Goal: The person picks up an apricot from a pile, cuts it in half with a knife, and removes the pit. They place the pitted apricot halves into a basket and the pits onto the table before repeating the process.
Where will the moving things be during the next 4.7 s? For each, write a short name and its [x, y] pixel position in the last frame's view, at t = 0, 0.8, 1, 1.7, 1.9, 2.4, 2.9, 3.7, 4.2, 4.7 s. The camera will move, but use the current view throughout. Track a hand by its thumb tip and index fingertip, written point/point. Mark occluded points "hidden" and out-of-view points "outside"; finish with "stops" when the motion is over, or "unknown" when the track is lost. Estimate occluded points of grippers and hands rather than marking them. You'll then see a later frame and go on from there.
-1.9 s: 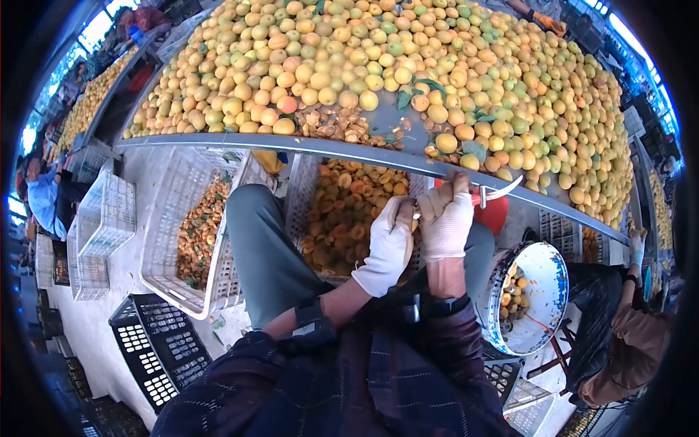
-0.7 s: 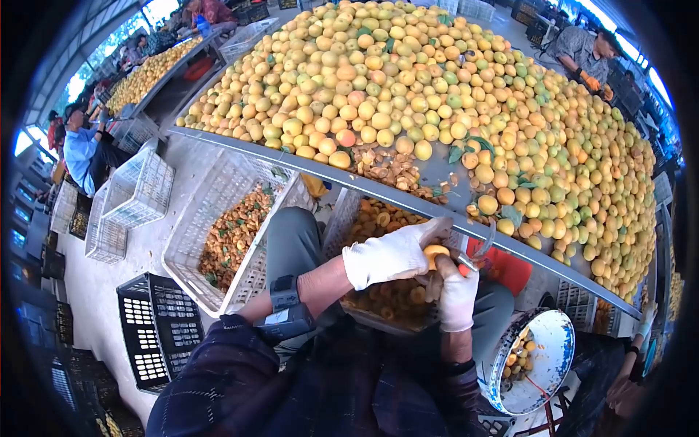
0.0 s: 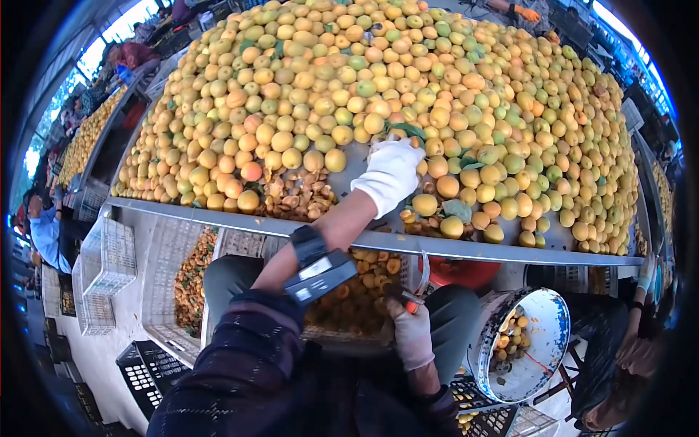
curved knife with red handle: [414, 299] [428, 313] [452, 322] [449, 309] [407, 346] [403, 347] [404, 350] [415, 359] [417, 369] [404, 354]
yellow apricot: [401, 222] [393, 281] [409, 301] [394, 301] [386, 304] [391, 311] [392, 322] [404, 334] [396, 354] [382, 317]
left hand: [413, 177]/[417, 158] [380, 309]/[388, 267] [385, 331]/[394, 290] [360, 317]/[393, 302] [350, 317]/[392, 302] [356, 320]/[392, 312] [366, 354]/[402, 317] [400, 371]/[415, 343] [385, 392]/[405, 359] [373, 340]/[387, 311]
right hand: [390, 301]/[386, 292] [382, 324]/[388, 298] [417, 325]/[404, 320] [438, 320]/[431, 298] [397, 358]/[410, 335] [386, 355]/[403, 342] [387, 360]/[398, 336] [397, 369]/[400, 347] [400, 384]/[408, 363] [388, 365]/[379, 362]

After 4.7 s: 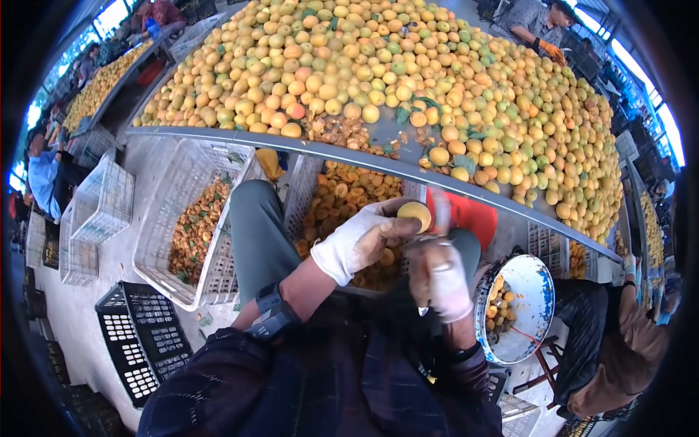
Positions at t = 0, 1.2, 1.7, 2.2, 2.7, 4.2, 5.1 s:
curved knife with red handle: [437, 238] [493, 208] [474, 200] [454, 208] [458, 197] [431, 225] [479, 207]
yellow apricot: [413, 217] [420, 252] [404, 238] [381, 209] [392, 220] [404, 225] hidden
yellow apricot: [439, 156] [439, 156] [439, 156] [439, 156] [439, 156] [439, 156] [441, 172]
left hand: [416, 217]/[422, 204] [420, 233]/[433, 232] [405, 222]/[415, 221] [369, 188]/[382, 201] [380, 202]/[394, 209] [354, 135]/[353, 131] [435, 187]/[447, 162]
right hand: [426, 244]/[412, 254] [498, 196]/[469, 199] [451, 184]/[439, 185] [429, 189]/[421, 190] [439, 172]/[434, 169] [411, 219]/[412, 218] [454, 201]/[446, 198]

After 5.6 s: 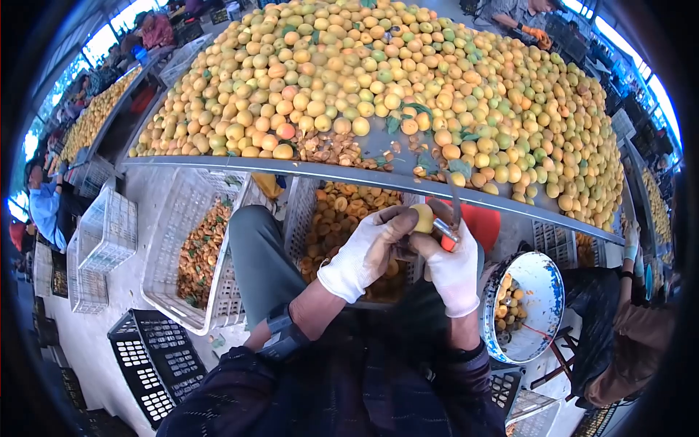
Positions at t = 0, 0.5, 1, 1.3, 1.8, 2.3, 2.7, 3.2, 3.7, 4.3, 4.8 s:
curved knife with red handle: [448, 232] [430, 243] [436, 249] [435, 259] [436, 255] [437, 273] [438, 279] [516, 248] [520, 240] [509, 240] [514, 229]
yellow apricot: [421, 219] [421, 213] [426, 218] [425, 226] [432, 230] [431, 252] [431, 255] [424, 264] [427, 261] [425, 265] [431, 273]
left hand: [408, 213]/[421, 211] [402, 212]/[425, 209] [410, 218]/[436, 219] [411, 226]/[427, 214] [424, 232]/[439, 220] [430, 260]/[441, 246] [432, 267]/[442, 253] [421, 244]/[439, 253] [416, 233]/[438, 253] [414, 235]/[436, 258] [435, 255]/[442, 261]
right hand: [421, 233]/[436, 201] [422, 252]/[434, 234] [423, 255]/[439, 240] [425, 264]/[435, 250] [425, 261]/[431, 250] [430, 276]/[422, 270] [432, 282]/[423, 282] [530, 238]/[494, 230] [525, 236]/[498, 212] [501, 231]/[489, 214] [496, 215]/[482, 219]

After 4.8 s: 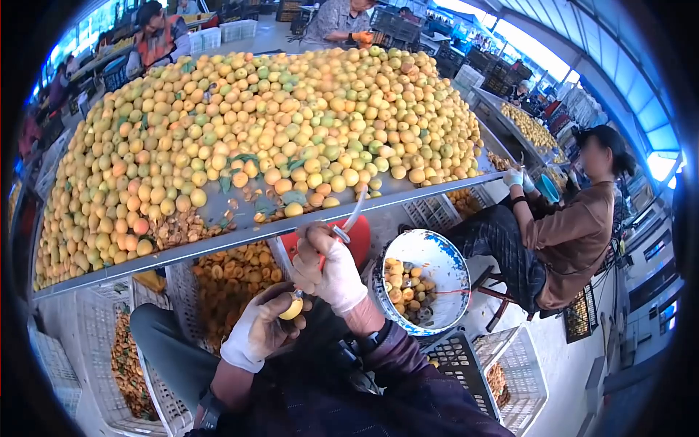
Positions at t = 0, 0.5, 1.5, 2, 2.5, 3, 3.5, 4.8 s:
curved knife with red handle: [339, 236] [316, 257] [300, 246] [307, 254] [329, 252] [369, 261] [345, 253] [298, 248]
yellow apricot: [289, 306] [262, 290] [249, 283] [259, 283] [269, 284] [280, 284] [273, 278] [256, 273]
left hand: [284, 289]/[297, 290] [281, 298]/[255, 279] [238, 274]/[253, 278] [253, 280]/[266, 274] [276, 274]/[290, 261] [269, 275]/[280, 273] [264, 277]/[273, 265] [261, 280]/[263, 261]
right hand: [315, 233]/[305, 242] [294, 245]/[285, 251] [270, 234]/[268, 227] [271, 243]/[281, 228] [303, 235]/[301, 231] [343, 233]/[333, 222] [323, 229]/[316, 250] [283, 250]/[277, 245]

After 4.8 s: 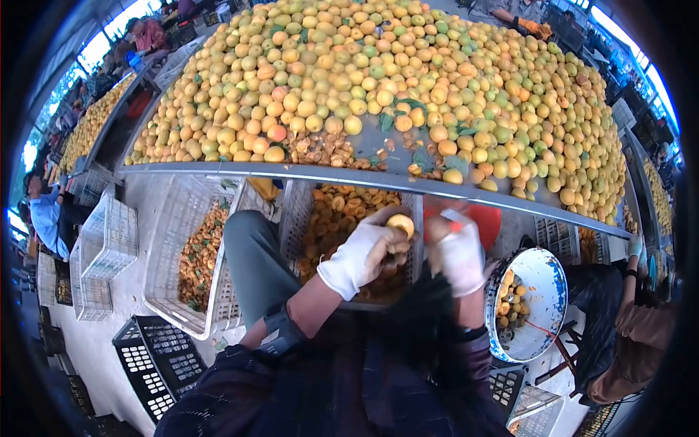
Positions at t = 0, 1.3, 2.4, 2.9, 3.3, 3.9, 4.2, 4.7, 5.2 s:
curved knife with red handle: [454, 221] [408, 232] [442, 213] [524, 198] [538, 220] [508, 210] [465, 210] [418, 229] [416, 234]
small orange apricot: [403, 123] hidden [409, 194] hidden hidden hidden hidden hidden hidden
orange apricot: [438, 133] [438, 133] [438, 133] [438, 133] [439, 133] [437, 148] [434, 187] [399, 196] [406, 207]
left hand: [403, 237]/[411, 218] [391, 131]/[394, 116] [404, 192]/[408, 186] [416, 165]/[417, 154] [434, 142]/[438, 135] [438, 155]/[445, 131] [431, 191]/[443, 174] [366, 189]/[403, 189] [374, 201]/[413, 199]
right hand: [439, 216]/[433, 208] [392, 231]/[393, 224] [422, 206]/[433, 194] [503, 187]/[499, 189] [522, 205]/[516, 210] [483, 204]/[482, 194] [429, 208]/[450, 172] [406, 238]/[416, 221] [405, 241]/[423, 212]

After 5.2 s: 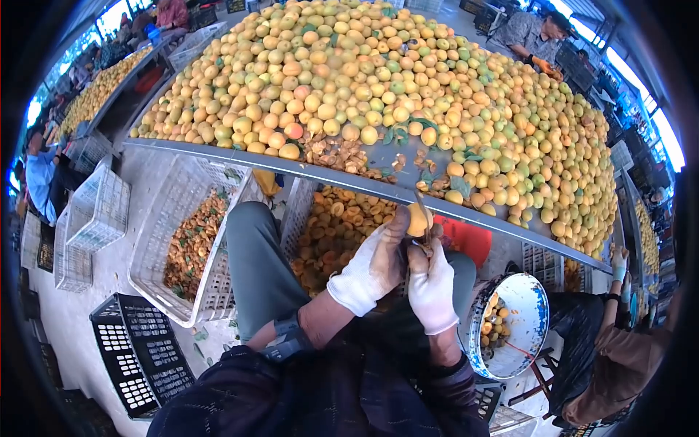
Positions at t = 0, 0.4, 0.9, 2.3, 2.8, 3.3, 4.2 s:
curved knife with red handle: [425, 246] [417, 249] [425, 260] [482, 233] [462, 198] [458, 211] [472, 238]
orange apricot: [417, 220] [414, 226] [420, 237] [412, 263] [381, 223] [405, 249] [404, 237]
left hand: [395, 210]/[427, 213] [411, 228]/[426, 217] [414, 243]/[426, 230] [412, 252]/[425, 244] [373, 212]/[383, 220] [400, 230]/[405, 231] [409, 241]/[411, 236]
right hand: [415, 251]/[433, 226] [414, 255]/[409, 244] [423, 256]/[412, 258] [488, 223]/[460, 218] [439, 182]/[432, 188] [435, 195]/[436, 191] [481, 213]/[470, 224]

